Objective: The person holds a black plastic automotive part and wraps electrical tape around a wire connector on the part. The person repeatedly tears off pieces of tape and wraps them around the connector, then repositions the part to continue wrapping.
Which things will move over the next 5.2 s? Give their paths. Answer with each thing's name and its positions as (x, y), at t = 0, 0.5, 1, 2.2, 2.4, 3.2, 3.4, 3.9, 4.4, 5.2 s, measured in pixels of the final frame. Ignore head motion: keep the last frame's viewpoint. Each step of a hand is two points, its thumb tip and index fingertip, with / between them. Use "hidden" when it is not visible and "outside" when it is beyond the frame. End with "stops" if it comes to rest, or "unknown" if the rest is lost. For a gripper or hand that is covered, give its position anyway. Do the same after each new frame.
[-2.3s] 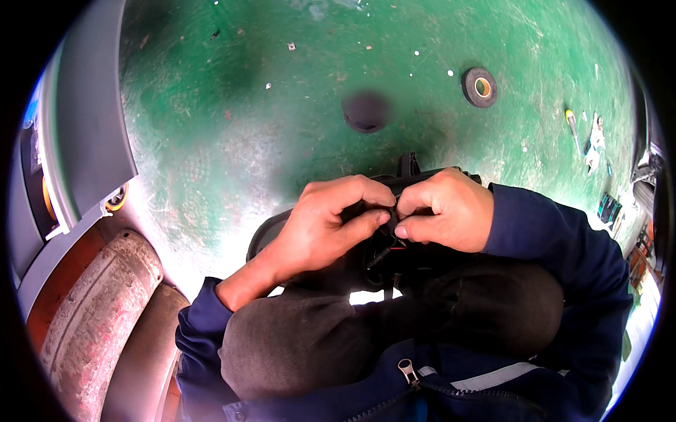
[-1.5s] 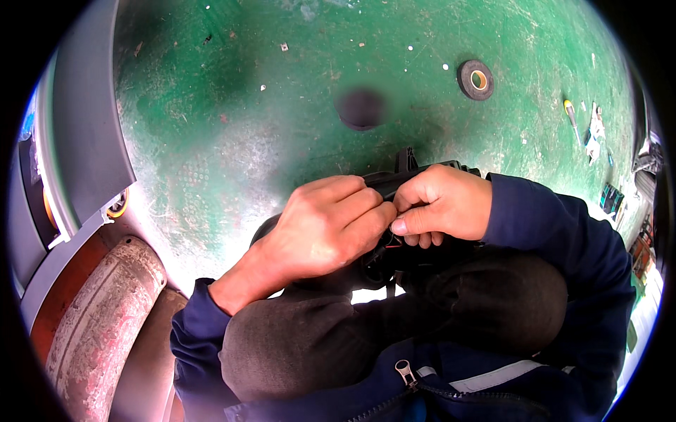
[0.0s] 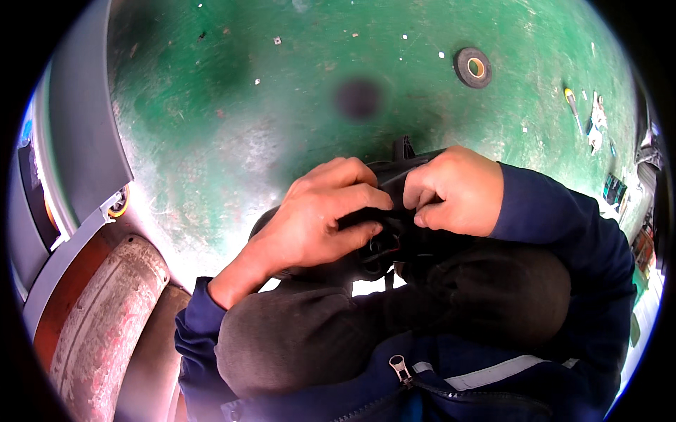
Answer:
black tape roll: (472, 68) (472, 68) (472, 68) (467, 69) (466, 64) (373, 41) (371, 31) (365, 47) (352, 67) (383, 123)
wire connector with red and black wires: (389, 224) (397, 221) (384, 248) (378, 248) stops
left hand: (366, 224)/(388, 204) (375, 239)/(395, 230) (357, 267)/(373, 247) (330, 153)/(322, 154) (326, 148)/(319, 148) (344, 110)/(325, 60) (325, 99)/(314, 64) (308, 97)/(295, 88) (302, 112)/(294, 105) (307, 145)/(342, 117)
right hand: (428, 217)/(421, 211) (427, 185)/(425, 182) (426, 204)/(418, 201) (467, 94)/(472, 47) (463, 88)/(466, 39) (411, 117)/(392, 60) (407, 107)/(392, 54) (400, 110)/(385, 66) (384, 124)/(382, 85) (393, 84)/(379, 126)

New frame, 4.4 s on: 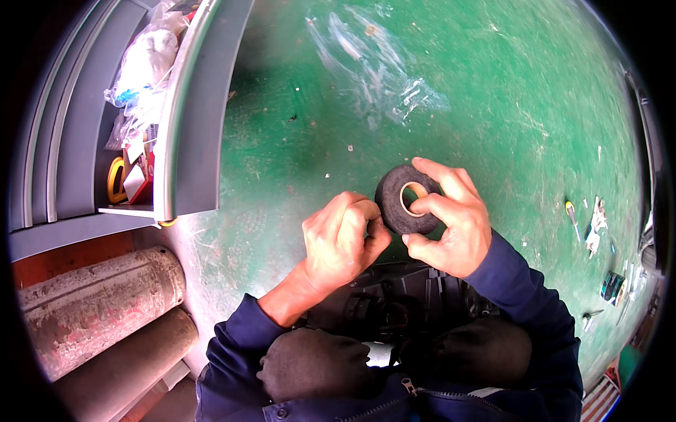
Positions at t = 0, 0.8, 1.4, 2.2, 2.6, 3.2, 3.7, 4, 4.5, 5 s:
black tape roll: (409, 199) (418, 234) (420, 256) (420, 263) (441, 232) (481, 158) (457, 162) (441, 154) (281, 141) (128, 131)
strip of black tape: hidden hidden hidden (372, 214) (385, 211) (417, 209) (411, 206) (387, 202) (356, 196) (332, 192)
left hand: (369, 215)/(372, 212) (370, 237)/(397, 226) (372, 239)/(383, 236) (336, 198)/(345, 193) (336, 221)/(353, 214) (374, 249)/(375, 226) (405, 202)/(417, 187) (402, 189)/(395, 181) (332, 193)/(332, 186) (309, 195)/(318, 179)
right hand: (416, 234)/(420, 210) (427, 212)/(413, 235) (409, 222)/(401, 225) (404, 244)/(417, 254) (422, 215)/(413, 203) (462, 201)/(464, 164) (442, 206)/(439, 172) (429, 195)/(427, 176) (307, 188)/(269, 154) (311, 141)/(308, 123)

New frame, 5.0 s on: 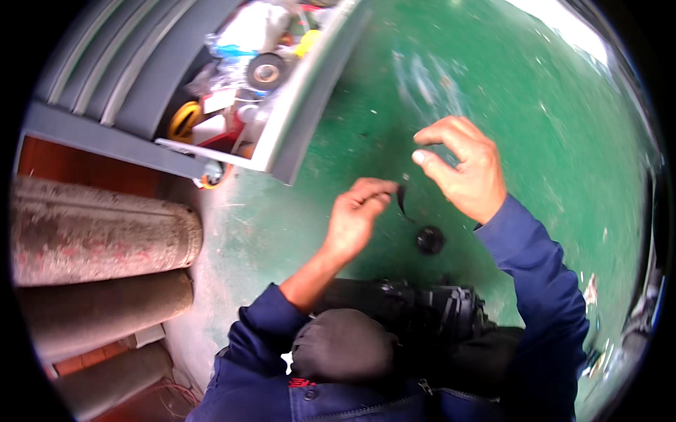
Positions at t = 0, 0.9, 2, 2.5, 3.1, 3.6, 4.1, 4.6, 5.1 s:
strip of black tape: (402, 203) (461, 239) (441, 301) (439, 317) (430, 333) (430, 328) (434, 329) (434, 325) (440, 322)
left hand: (384, 199)/(394, 189) (421, 294)/(434, 292) (399, 323)/(418, 317) (405, 319)/(425, 311) (404, 315)/(420, 307) (410, 315)/(422, 307) (411, 312)/(422, 306) (411, 312)/(420, 306) (418, 310)/(433, 301)
right hand: (423, 155)/(425, 143) (467, 245)/(468, 244) (450, 307)/(448, 308) (440, 313)/(438, 315) (424, 319)/(418, 320) (428, 318)/(419, 321) (429, 315)/(425, 319) (429, 311)/(423, 316) (434, 312)/(428, 316)

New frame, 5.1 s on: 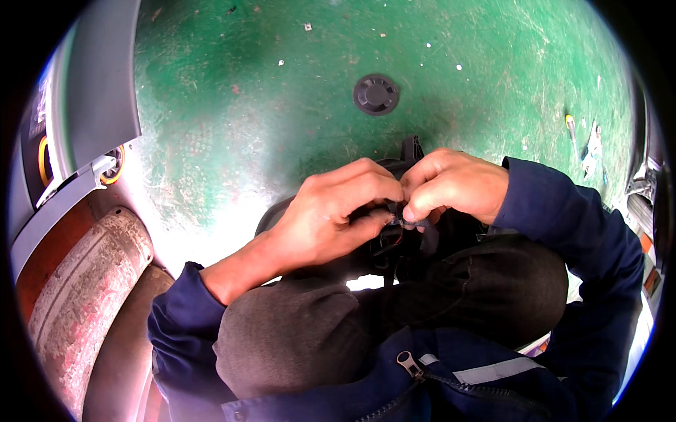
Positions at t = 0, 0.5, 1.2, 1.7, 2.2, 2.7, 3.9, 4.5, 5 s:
strip of black tape: (425, 230) (423, 222) (418, 218) (413, 216) (410, 219) (399, 208) (393, 202) (398, 192) (386, 198)
wire connector with red and black wires: (396, 222) (397, 217) (393, 216) (393, 217) (392, 213) (391, 216) (388, 207) (387, 202) (381, 204)
left hand: (385, 217)/(401, 201) (373, 209)/(383, 191) (381, 215)/(379, 226) (379, 219)/(375, 210) (382, 209)/(390, 176) (376, 225)/(399, 201) (382, 193)/(386, 181) (377, 194)/(383, 185) (381, 184)/(380, 184)
right hand: (410, 217)/(403, 222) (398, 213)/(401, 219) (391, 201)/(402, 215) (387, 200)/(396, 215) (391, 200)/(401, 214) (411, 207)/(413, 207) (411, 205)/(402, 196) (418, 188)/(413, 180) (402, 204)/(396, 199)

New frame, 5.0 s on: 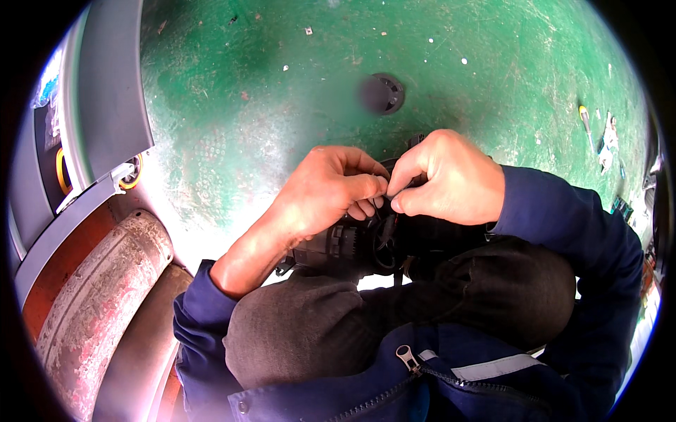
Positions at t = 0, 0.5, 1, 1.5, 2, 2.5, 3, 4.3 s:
strip of black tape: (389, 198) (372, 197) (383, 188) (389, 183) (378, 195) (373, 196) (378, 191) (388, 187)
left hand: (382, 184)/(383, 184) (374, 178)/(374, 173) (369, 201)/(375, 183) (364, 209)/(383, 196) (366, 209)/(373, 194) (366, 203)/(372, 183) (367, 202)/(376, 179) (369, 202)/(382, 186)
right hand: (404, 204)/(399, 198) (421, 208)/(408, 202) (412, 198)/(401, 189) (406, 187)/(384, 167) (391, 197)/(387, 182) (399, 186)/(389, 179) (405, 188)/(409, 179) (388, 170)/(379, 154)

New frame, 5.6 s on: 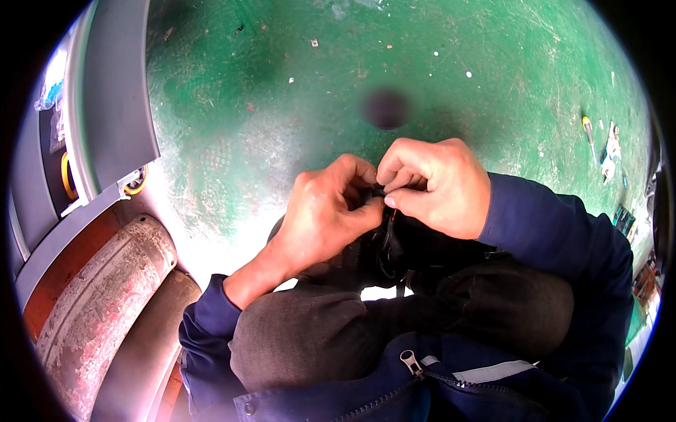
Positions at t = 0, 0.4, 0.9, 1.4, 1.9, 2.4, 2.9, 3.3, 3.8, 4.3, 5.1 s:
strip of black tape: (380, 194) (387, 196) (395, 198) (387, 205) (383, 199) (381, 198) (379, 196) (373, 199) (384, 220) hidden hidden
wire connector with red and black wires: (384, 204) (380, 214) (389, 203) (388, 208) (383, 207) (381, 203) (379, 199) (372, 203) (381, 219) (388, 218) hidden
left hand: (376, 202)/(368, 183) (369, 207)/(367, 192) (371, 213)/(371, 198) (371, 207)/(373, 195) (368, 208)/(372, 193) (365, 197)/(352, 187) (367, 196)/(356, 188) (368, 206)/(358, 195) (363, 232)/(372, 208) (371, 241)/(384, 219) (324, 276)/(350, 205)
right hand: (396, 198)/(391, 182) (400, 212)/(401, 208) (402, 180)/(392, 181) (386, 196)/(386, 189) (387, 206)/(379, 181) (383, 205)/(362, 160) (399, 194)/(390, 167) (385, 208)/(407, 201) (424, 177)/(426, 164) (405, 218)/(399, 202) (416, 231)/(425, 225)

